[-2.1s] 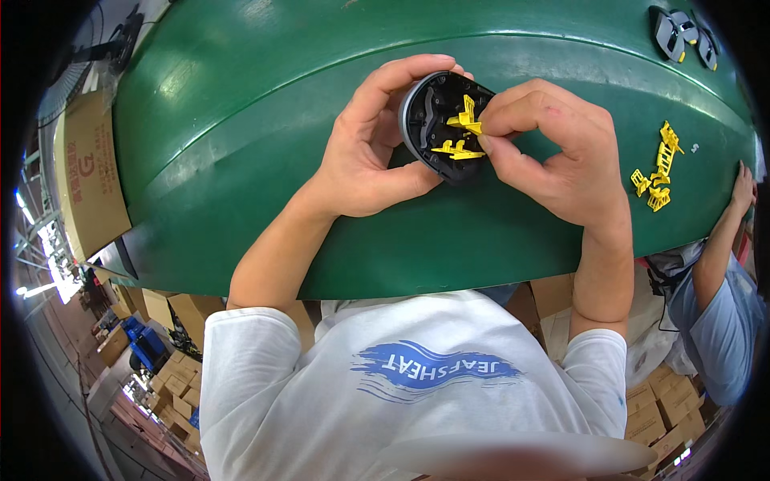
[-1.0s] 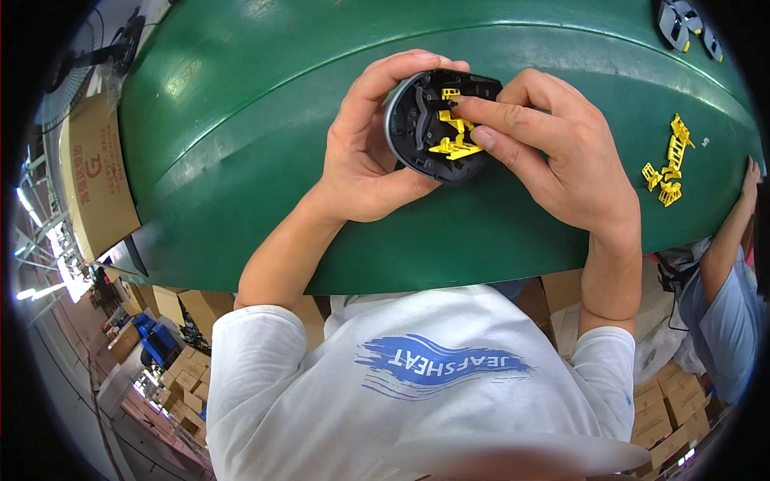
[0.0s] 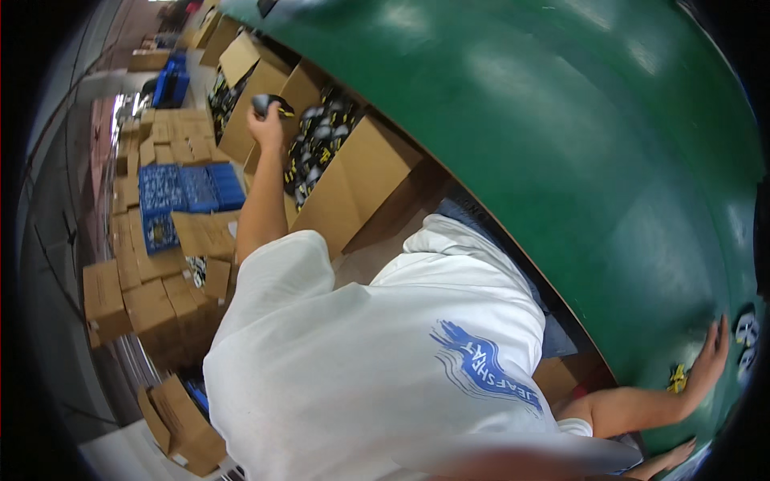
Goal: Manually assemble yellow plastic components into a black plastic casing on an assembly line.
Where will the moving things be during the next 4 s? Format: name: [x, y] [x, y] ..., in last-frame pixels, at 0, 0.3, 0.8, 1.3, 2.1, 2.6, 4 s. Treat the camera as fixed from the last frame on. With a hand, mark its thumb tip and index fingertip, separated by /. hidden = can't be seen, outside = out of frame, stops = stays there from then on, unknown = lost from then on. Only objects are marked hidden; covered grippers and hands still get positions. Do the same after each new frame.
black and grey mouse casing: [271, 106] [287, 174] hidden hidden hidden hidden hidden
black and grey mouse casing: [746, 328] [746, 328] [746, 328] [746, 328] [735, 243] [688, 159] [680, 184]
yellow plastic clip: hidden hidden hidden [668, 338] [673, 331] [714, 199] [700, 216]
left hand: [277, 100]/[260, 98] [301, 167]/[292, 171] [274, 80]/[258, 76] [731, 217]/[748, 209] [730, 203]/[730, 232] [662, 153]/[689, 137] [654, 212]/[688, 160]
right hand: [715, 325]/[725, 316] [701, 353]/[713, 331] [688, 382]/[697, 380] [663, 344]/[675, 339] [668, 332]/[679, 329] [701, 191]/[709, 186] [693, 231]/[704, 217]

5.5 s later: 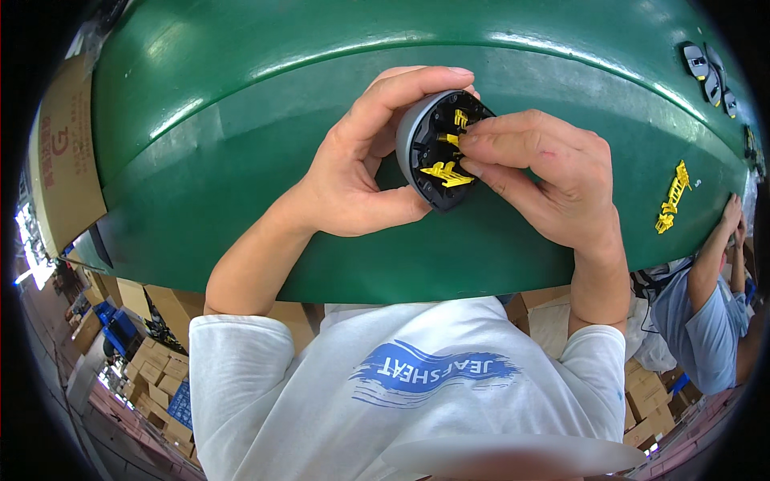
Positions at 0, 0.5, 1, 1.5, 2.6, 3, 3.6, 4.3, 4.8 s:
black and grey mouse casing: [444, 149] [435, 127] [430, 122] [244, 110] hidden hidden hidden hidden hidden
yellow plastic clip: [456, 130] [448, 122] [439, 116] [256, 105] hidden hidden hidden hidden hidden
black and grey mouse casing: [694, 60] [694, 60] [694, 60] [694, 60] [694, 60] [694, 60] [694, 60] [641, 12] [422, 88]
yellow plastic clip: hidden hidden hidden hidden [651, 104] [621, 82] [562, 104] [538, 119] [490, 98]
left hand: [444, 201]/[457, 74] [444, 191]/[434, 41] [439, 188]/[426, 42] [260, 154]/[201, 67] [232, 312]/[230, 308] [155, 287]/[144, 286] outside [666, 29]/[638, 2] [426, 156]/[408, 18]
right hand: [476, 163]/[474, 150] [475, 145]/[467, 120] [472, 148]/[451, 113] [475, 147]/[447, 93] [676, 114]/[680, 98] [624, 93]/[623, 64] [594, 135]/[595, 116] [581, 145]/[571, 124] [522, 129]/[516, 102]

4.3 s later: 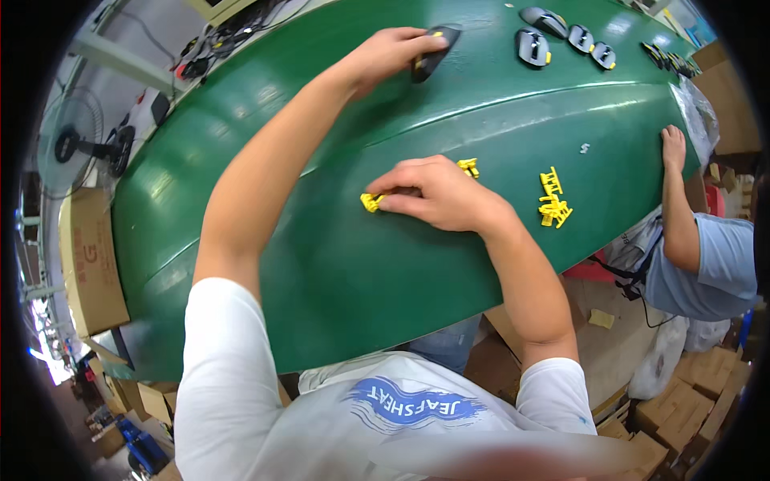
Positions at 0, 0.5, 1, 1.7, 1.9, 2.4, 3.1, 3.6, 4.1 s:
black and grey mouse casing: [434, 52] [269, 219] [276, 234] [280, 243] [279, 242] [276, 240] [227, 415] [256, 432] hidden
yellow plastic clip: [371, 202] [298, 210] [296, 223] [303, 233] [302, 232] [297, 230] hidden hidden hidden
left hand: [441, 50]/[432, 44] [274, 255]/[248, 186] [282, 271]/[260, 196] [291, 275]/[255, 208] [288, 275]/[254, 207] [287, 268]/[251, 207] [235, 415]/[221, 415] [249, 415]/[244, 424] [250, 429]/[248, 432]
right hand: [387, 204]/[377, 194] [292, 222]/[290, 209] [294, 234]/[288, 231] [301, 249]/[292, 233] [299, 253]/[292, 233] [301, 252]/[288, 229] [341, 196]/[330, 182] [345, 193]/[336, 180] [349, 192]/[342, 178]

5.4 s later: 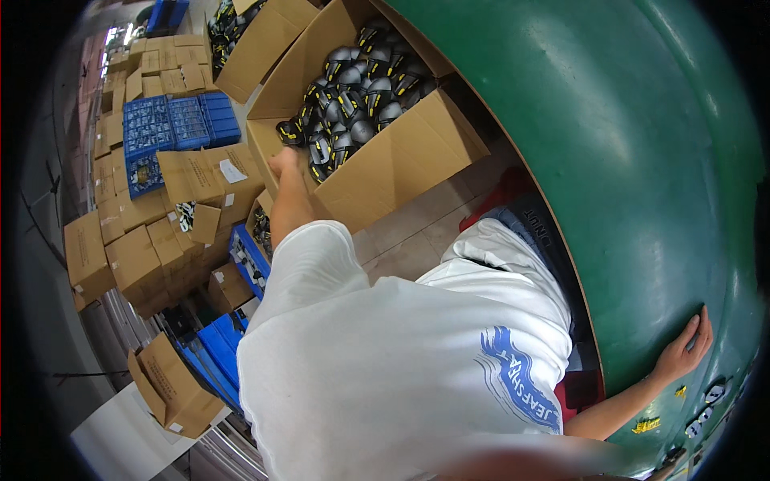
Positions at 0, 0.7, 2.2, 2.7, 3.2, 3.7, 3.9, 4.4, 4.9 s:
black and grey mouse casing: [713, 393] [713, 393] [724, 371] [739, 311] [733, 319] [720, 333] [717, 332] [722, 332] [728, 320]
yellow plastic clip: [681, 392] [681, 392] [686, 392] [701, 369] [729, 342] [722, 335] [721, 332] [721, 331] [727, 324]
left hand: [286, 146]/[281, 145] [308, 110]/[306, 101] [717, 374]/[734, 365] [734, 318]/[752, 291] [717, 333]/[751, 302] [700, 340]/[742, 318] [696, 340]/[739, 324] [700, 341]/[744, 319] [707, 331]/[748, 304]
right hand: [698, 321]/[705, 310] [701, 324]/[710, 314] [682, 389]/[692, 389] [696, 368]/[702, 366] [721, 343]/[730, 348] [709, 343]/[718, 346] [709, 340]/[717, 341] [708, 342]/[720, 335] [713, 338]/[720, 322]

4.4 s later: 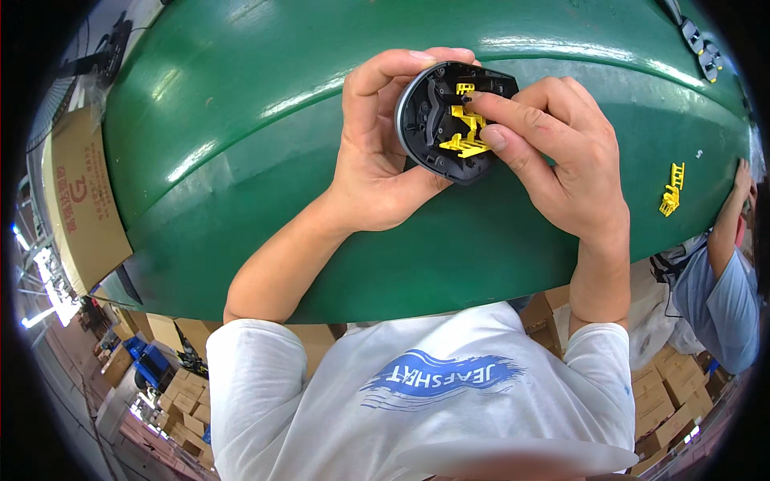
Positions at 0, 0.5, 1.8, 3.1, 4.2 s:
black and grey mouse casing: [454, 121] [441, 101] hidden hidden hidden
yellow plastic clip: [467, 111] [457, 97] hidden hidden hidden
black and grey mouse casing: [663, 0] [663, 0] [663, 0] [663, 0] [437, 141]
yellow plastic clip: hidden hidden hidden [557, 100] [519, 81]
left hand: [471, 175]/[424, 50] [461, 152]/[406, 33] [278, 356]/[278, 354] unknown
right hand: [494, 136]/[483, 103] [480, 130]/[464, 98] [693, 114]/[700, 100] [566, 122]/[545, 86] [532, 94]/[515, 75]

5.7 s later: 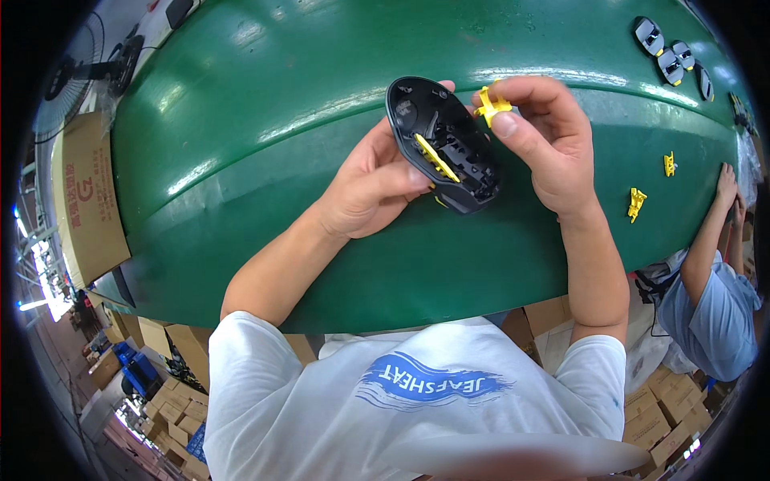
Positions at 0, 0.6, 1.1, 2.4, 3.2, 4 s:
black and grey mouse casing: [443, 144] [423, 142] [437, 151] [442, 157] [430, 145] [190, 359]
yellow plastic clip: [491, 107] [463, 135] [451, 150] [452, 150] [443, 142] hidden
left hand: [427, 170]/[445, 88] [438, 190]/[422, 74] [445, 204]/[430, 83] [450, 208]/[432, 86] [445, 199]/[427, 81] [195, 350]/[182, 362]
right hand: [499, 121]/[488, 80] [480, 147]/[470, 126] [476, 162]/[475, 152] [480, 161]/[466, 143] [474, 173]/[456, 137] [485, 127]/[469, 104]

